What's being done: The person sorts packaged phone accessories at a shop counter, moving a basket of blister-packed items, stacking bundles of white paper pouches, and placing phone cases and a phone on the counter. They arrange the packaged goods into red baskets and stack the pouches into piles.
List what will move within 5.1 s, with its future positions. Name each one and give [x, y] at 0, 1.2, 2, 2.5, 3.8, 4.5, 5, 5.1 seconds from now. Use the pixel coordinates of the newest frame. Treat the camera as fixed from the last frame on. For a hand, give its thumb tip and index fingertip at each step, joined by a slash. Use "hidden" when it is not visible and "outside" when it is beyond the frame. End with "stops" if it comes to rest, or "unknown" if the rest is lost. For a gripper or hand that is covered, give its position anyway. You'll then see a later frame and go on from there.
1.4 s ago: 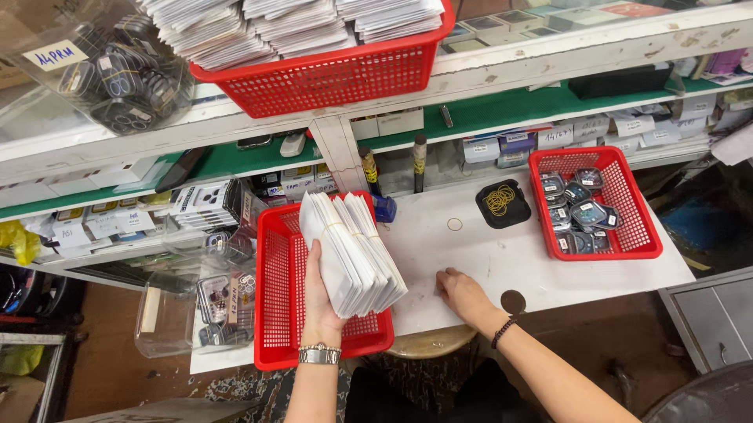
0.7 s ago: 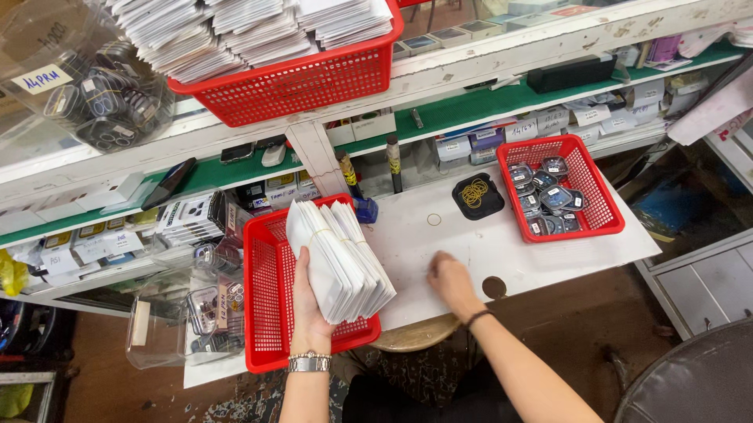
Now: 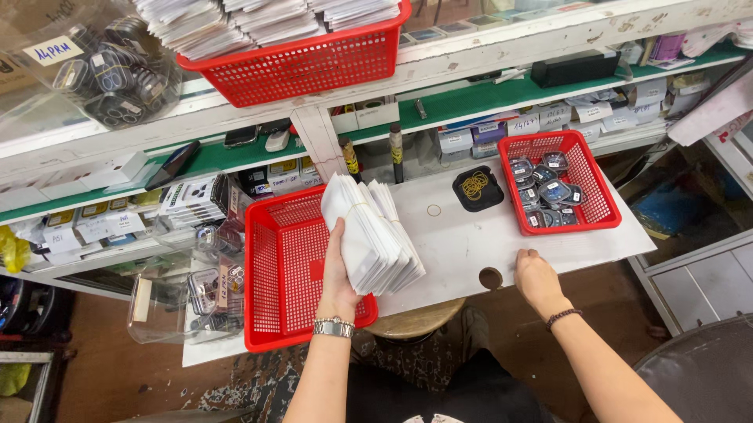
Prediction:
stack of white pouches: [372, 235] [361, 240] [342, 243] [339, 238] [422, 244] [402, 248] stops
left hand: [339, 221]/[367, 214] [330, 224]/[358, 217] [310, 228]/[336, 218] [308, 225]/[334, 217] [424, 219]/[394, 223] [387, 207]/[391, 204] [383, 205]/[386, 201] [375, 203]/[378, 198]
right hand: [517, 262]/[521, 254] [430, 315]/[432, 307] [388, 335]/[369, 315] [392, 272]/[391, 258] [455, 206]/[454, 207] [393, 207]/[397, 197] [414, 196]/[396, 192] [419, 195]/[403, 201]

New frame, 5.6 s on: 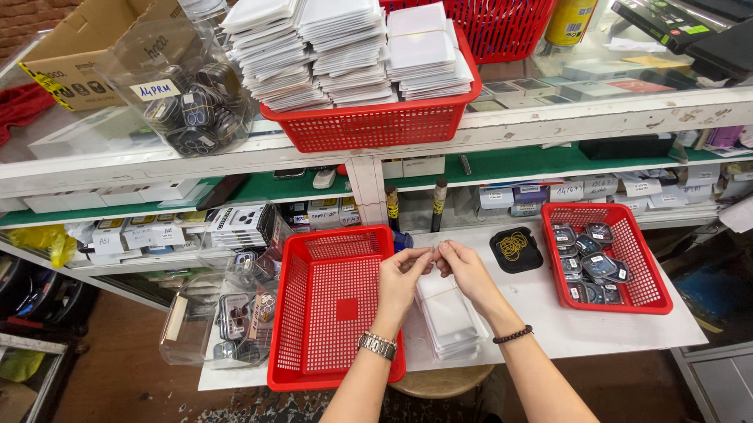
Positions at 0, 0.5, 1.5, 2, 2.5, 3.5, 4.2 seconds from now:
left hand: [427, 256]/[431, 250] [344, 197]/[345, 199] [430, 260]/[426, 250] [445, 285]/[444, 279] [444, 336]/[446, 333] [430, 314]/[425, 305] [429, 304]/[427, 300]
right hand: [444, 245]/[435, 260] [417, 236]/[415, 225] [426, 262]/[430, 230] [450, 287]/[454, 260] [467, 290]/[455, 287] [445, 320]/[443, 317] [457, 313]/[454, 315]

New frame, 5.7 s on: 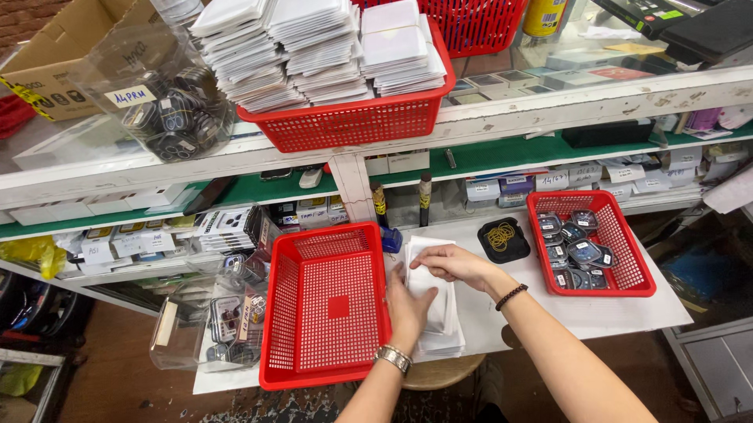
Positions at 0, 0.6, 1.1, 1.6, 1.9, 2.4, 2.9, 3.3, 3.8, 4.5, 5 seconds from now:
yellow rubber band: [414, 266] [472, 255] stops
white paper pouch: [428, 282] [425, 284] [411, 265] [410, 284] [412, 301] [408, 308] [351, 298] [346, 298] [346, 298] [346, 298] hidden
black-framed screen protector: hidden hidden [412, 267] [409, 287] [409, 301] [426, 252] [483, 294] [488, 293] [488, 293] [488, 293] hidden
white paper pouch: hidden hidden hidden hidden hidden hidden [423, 293] [423, 293] [434, 275] [416, 301] [356, 311]
black-framed screen protector: hidden hidden hidden hidden hidden hidden hidden hidden [434, 274] [501, 240] [474, 296]
left hand: [437, 291]/[401, 267] [430, 284]/[412, 270] [410, 260]/[409, 252] [414, 266]/[420, 266] [425, 282]/[428, 282] [417, 287]/[418, 288] [356, 305]/[322, 289] [393, 264]/[363, 240] [427, 244]/[427, 238] [420, 274]/[421, 274] [355, 291]/[325, 271]
right hand: [422, 261]/[414, 270] [469, 257]/[472, 249] [426, 291]/[421, 282] [432, 274]/[432, 260] [433, 249]/[433, 251] [453, 229]/[449, 225] [471, 274]/[495, 246] [434, 282]/[458, 259] [446, 275]/[447, 267] [526, 213]/[524, 210] [471, 278]/[491, 249]

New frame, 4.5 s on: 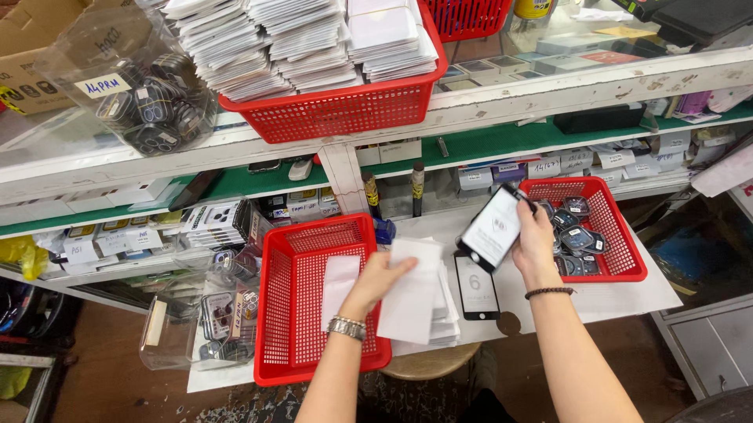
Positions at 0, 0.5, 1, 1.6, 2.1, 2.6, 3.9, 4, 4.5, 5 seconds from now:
black tray of yellow rubber bands: [497, 227] [497, 227] [497, 227] [497, 227] [497, 227] [497, 227] [497, 227] [497, 227] [490, 232] [479, 227]
white paper pouch: [411, 291] [350, 303] [346, 305] [346, 305] [346, 305] [346, 305] hidden hidden hidden hidden
black-framed screen protector: [495, 228] [469, 285] [467, 305] [467, 305] [467, 305] [467, 305] hidden hidden hidden hidden
white paper pouch: hidden [422, 280] [445, 255] [445, 256] [426, 279] [437, 296] [350, 306] stops
black-framed screen protector: hidden hidden [443, 256] [444, 257] [426, 275] [455, 243] [481, 295] stops
left hand: [414, 264]/[415, 264] [348, 283]/[318, 263] [399, 241]/[372, 226] [402, 237]/[387, 226] [432, 253]/[436, 253] [451, 271]/[446, 277] [437, 249]/[435, 243] [441, 251]/[439, 246] [463, 251]/[461, 247] [464, 226]/[449, 227]
right hand: [519, 201]/[517, 197] [464, 267]/[484, 237] [448, 252]/[454, 243] [456, 266]/[458, 262] [455, 258]/[458, 245] [471, 210]/[466, 213] [460, 240]/[463, 236] [453, 243]/[459, 236] [498, 226]/[499, 225] [470, 248]/[477, 237]

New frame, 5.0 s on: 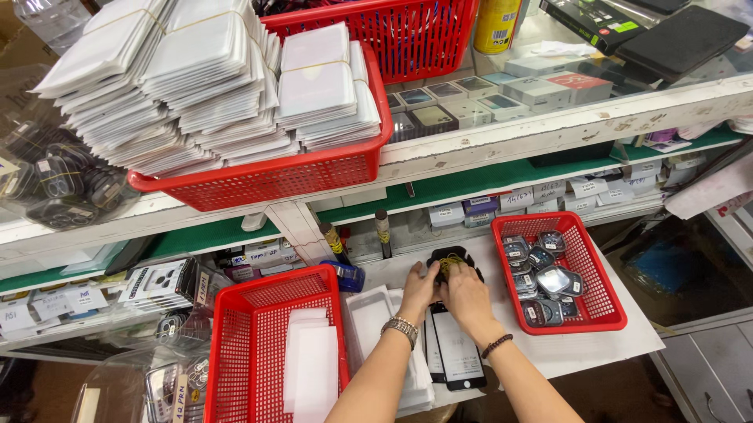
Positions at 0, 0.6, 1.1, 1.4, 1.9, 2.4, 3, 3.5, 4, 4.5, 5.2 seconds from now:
black tray of yellow rubber bands: [452, 267] [466, 212] [434, 122] stops
white paper pouch: hidden hidden [384, 327] [384, 327] [412, 300] [405, 309] [321, 345] [312, 358] stops
black-framed screen protector: hidden hidden hidden hidden [399, 320] [398, 317] [455, 336] stops
white paper pouch: hidden hidden hidden hidden hidden hidden [394, 323] [426, 303] [454, 295] [390, 280] [415, 336]
black-framed screen protector: hidden hidden hidden hidden hidden hidden hidden [417, 322] [397, 315] [370, 305] [415, 318]
left hand: [438, 261]/[423, 260] [433, 207]/[425, 189] [371, 247]/[376, 240] [297, 291]/[298, 284] [382, 281]/[345, 268] [409, 295]/[414, 295] [323, 326]/[299, 315] [375, 291]/[352, 263] [450, 302]/[456, 290] [379, 254]/[384, 253] [429, 300]/[428, 296]
right hand: [445, 285]/[452, 273] [496, 226]/[498, 199] [456, 137]/[476, 119] [389, 293]/[408, 270] [429, 295]/[428, 284] [437, 286]/[436, 270] [449, 308]/[472, 270] [422, 299]/[440, 285] [412, 304]/[404, 292] [411, 297]/[402, 294] [442, 238]/[435, 238]

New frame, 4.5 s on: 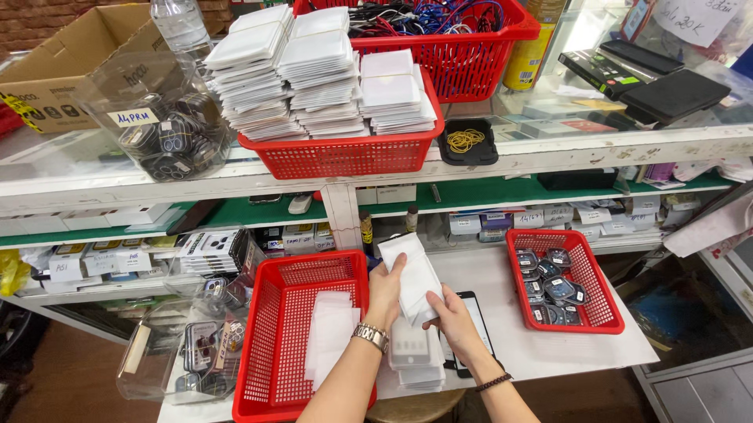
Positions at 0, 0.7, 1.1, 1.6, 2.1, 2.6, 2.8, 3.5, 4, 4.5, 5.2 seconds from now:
white paper pouch: [412, 276] [434, 322] [422, 324] [339, 351] [324, 352] [324, 352] [324, 352] hidden hidden hidden hidden
black-framed screen protector: [409, 273] [445, 289] [487, 248] [461, 329] [463, 348] [463, 348] [463, 348] hidden hidden hidden hidden
white paper pouch: hidden hidden hidden [407, 323] [431, 299] [411, 300] [425, 337] [326, 339] [296, 361] stops
black-framed screen protector: hidden hidden hidden [407, 324] [431, 301] [411, 289] [449, 276] [453, 325] [450, 342] stops
white paper pouch: hidden hidden hidden hidden hidden hidden hidden [417, 319] [425, 292] [410, 285] [351, 313]
black-framed screen protector: hidden hidden hidden hidden hidden hidden hidden hidden [424, 295] [406, 277] [485, 330]
left hand: [403, 253]/[407, 254] [448, 293]/[446, 293] [432, 303]/[418, 295] [336, 337]/[295, 301] [410, 274]/[379, 255] [415, 281]/[418, 284] [435, 309]/[436, 310] [345, 303]/[310, 276] [406, 276]/[386, 260] [412, 271]/[416, 274] [346, 297]/[335, 289]
right hand: [429, 294]/[420, 292] [462, 245]/[455, 245] [512, 232]/[510, 229] [449, 309]/[469, 281] [436, 295]/[442, 285] [435, 284]/[431, 275] [466, 249]/[460, 248] [440, 291]/[461, 270] [432, 289]/[443, 269] [433, 283]/[427, 280] [478, 299]/[493, 278]

